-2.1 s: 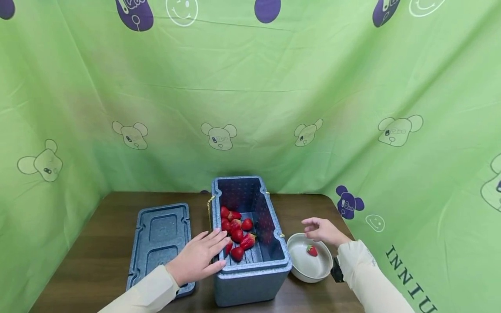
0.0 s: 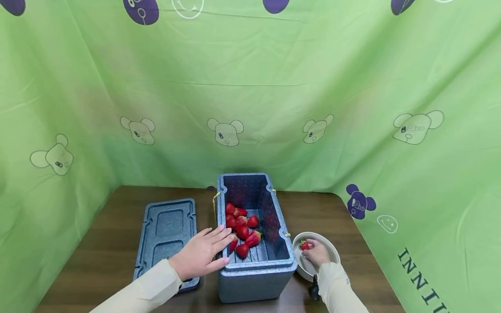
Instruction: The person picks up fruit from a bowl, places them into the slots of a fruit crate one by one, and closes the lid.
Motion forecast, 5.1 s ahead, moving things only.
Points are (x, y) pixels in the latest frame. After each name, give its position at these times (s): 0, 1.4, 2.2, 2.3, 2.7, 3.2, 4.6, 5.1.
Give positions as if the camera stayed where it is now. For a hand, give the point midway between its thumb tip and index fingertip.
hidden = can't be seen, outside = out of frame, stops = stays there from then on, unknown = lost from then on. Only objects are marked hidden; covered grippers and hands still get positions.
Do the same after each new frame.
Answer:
red strawberry with green top: (305, 246) (303, 231) (299, 202) (299, 198) (293, 189) (277, 183) (245, 179) (240, 186)
right hand: (318, 248) (315, 233) (312, 203) (312, 200) (305, 189) (290, 184) (257, 181) (252, 188)

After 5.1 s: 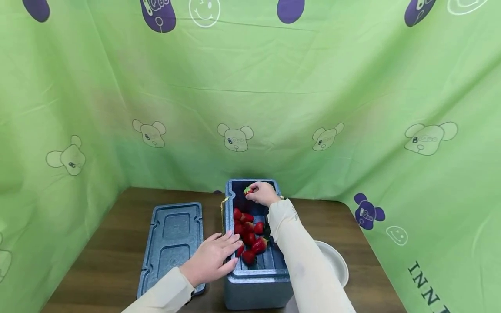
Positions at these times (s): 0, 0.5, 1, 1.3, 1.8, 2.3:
red strawberry with green top: (248, 191) (245, 201) (246, 209) (247, 217) stops
left hand: (253, 250) (253, 250) (253, 251) (253, 252) (250, 250) (205, 243)
right hand: (260, 193) (257, 203) (258, 209) (257, 208) (247, 201) (219, 206)

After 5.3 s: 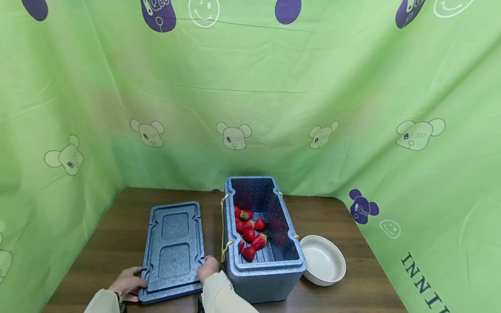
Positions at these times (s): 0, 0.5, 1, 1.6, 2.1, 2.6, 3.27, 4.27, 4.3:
blue foam crate lid: (174, 247) (171, 240) (166, 228) (159, 209) (183, 192) (209, 186) (222, 213) (218, 182) (218, 180)

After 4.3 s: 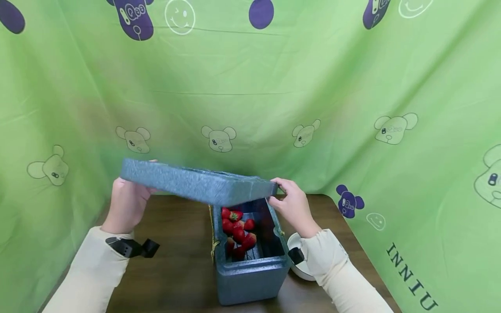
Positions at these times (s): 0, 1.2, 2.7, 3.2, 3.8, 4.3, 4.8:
blue foam crate lid: (202, 182) (233, 172) (235, 185) (241, 193) (247, 208) (248, 213) (247, 216)
right hand: (282, 191) (290, 219) (286, 202) (290, 206) (294, 216) (293, 220) (292, 222)

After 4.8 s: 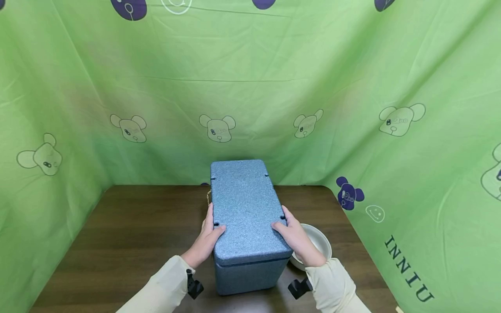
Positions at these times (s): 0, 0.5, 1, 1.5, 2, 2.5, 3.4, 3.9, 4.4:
left hand: (231, 213) (230, 213) (233, 213) (260, 227) (260, 228) (260, 229) (257, 230) (247, 211) (249, 196)
right hand: (291, 213) (292, 214) (286, 213) (262, 228) (263, 227) (265, 227) (263, 227) (268, 217) (268, 196)

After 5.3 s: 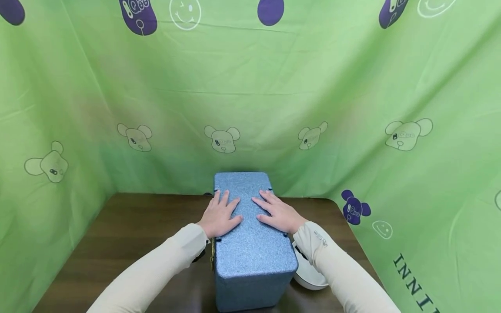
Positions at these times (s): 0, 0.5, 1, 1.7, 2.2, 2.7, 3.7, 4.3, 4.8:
left hand: (254, 206) (250, 203) (249, 207) (241, 197) (244, 194) (244, 196) (242, 196) (252, 240) (258, 254)

